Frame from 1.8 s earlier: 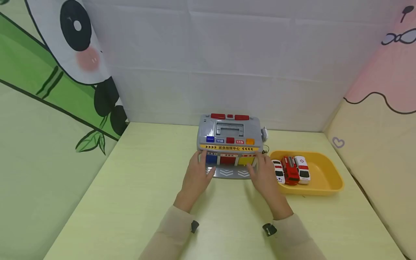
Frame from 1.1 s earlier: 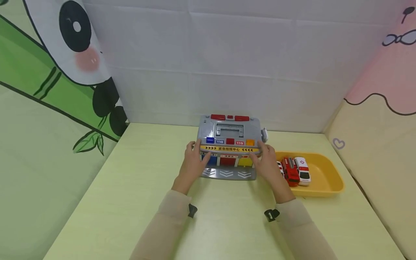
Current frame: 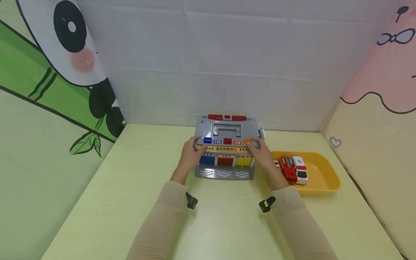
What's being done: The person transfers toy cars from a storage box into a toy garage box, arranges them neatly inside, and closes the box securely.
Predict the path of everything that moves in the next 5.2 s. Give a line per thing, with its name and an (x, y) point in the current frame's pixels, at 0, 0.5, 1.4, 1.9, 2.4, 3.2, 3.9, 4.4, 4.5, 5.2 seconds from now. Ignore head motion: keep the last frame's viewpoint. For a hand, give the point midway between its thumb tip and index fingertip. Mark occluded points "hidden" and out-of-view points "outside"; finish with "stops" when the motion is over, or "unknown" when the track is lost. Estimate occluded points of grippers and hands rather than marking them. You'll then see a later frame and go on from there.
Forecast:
right hand: (244, 140) (244, 140) (245, 140) (248, 142) (256, 144) (272, 149) (285, 154) (291, 157) (292, 158) (294, 163)

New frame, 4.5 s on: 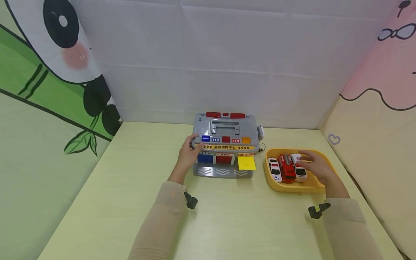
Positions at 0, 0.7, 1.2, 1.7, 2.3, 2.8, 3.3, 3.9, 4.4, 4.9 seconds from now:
white toy ambulance: (299, 168) (299, 168) (299, 168) (299, 169) (300, 170) (301, 171) (304, 170) stops
right hand: (291, 156) (293, 161) (291, 162) (291, 163) (291, 163) (294, 164) (295, 164) (298, 161) stops

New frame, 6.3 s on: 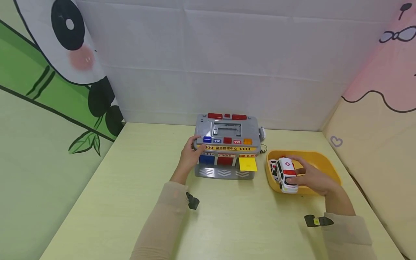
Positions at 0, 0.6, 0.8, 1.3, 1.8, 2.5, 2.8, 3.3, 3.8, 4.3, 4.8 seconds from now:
white toy ambulance: (287, 176) (281, 178) (279, 180) (272, 185) (265, 188) (256, 190) (253, 187) (249, 183) (247, 178) stops
right hand: (280, 169) (274, 170) (272, 171) (265, 177) (258, 180) (250, 182) (248, 180) (245, 174) (242, 170) stops

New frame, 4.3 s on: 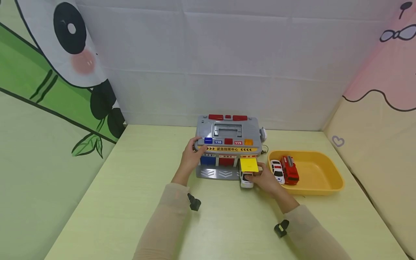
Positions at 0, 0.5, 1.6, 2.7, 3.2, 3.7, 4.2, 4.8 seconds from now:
right hand: (244, 169) (244, 169) (244, 170) (251, 154) (247, 151) stops

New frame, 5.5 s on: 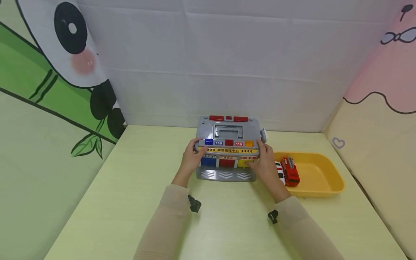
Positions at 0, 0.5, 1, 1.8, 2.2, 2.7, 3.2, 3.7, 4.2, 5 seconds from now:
right hand: (245, 151) (239, 149) (232, 146) (230, 142) (230, 142) (232, 142) (240, 139) (246, 143) (254, 146) (267, 152)

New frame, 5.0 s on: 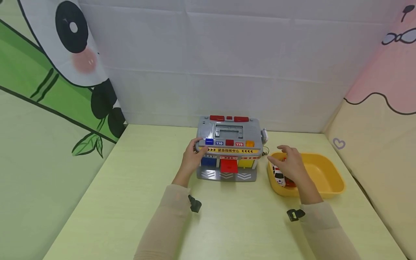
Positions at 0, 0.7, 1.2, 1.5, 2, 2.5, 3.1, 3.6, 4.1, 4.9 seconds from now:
red toy fire truck: (291, 183) (291, 183) (291, 183) (291, 183) (291, 183) (291, 183) (290, 174) stops
right hand: (266, 152) (273, 156) (277, 157) (279, 158) (281, 162) (282, 165) (282, 165) (282, 166) stops

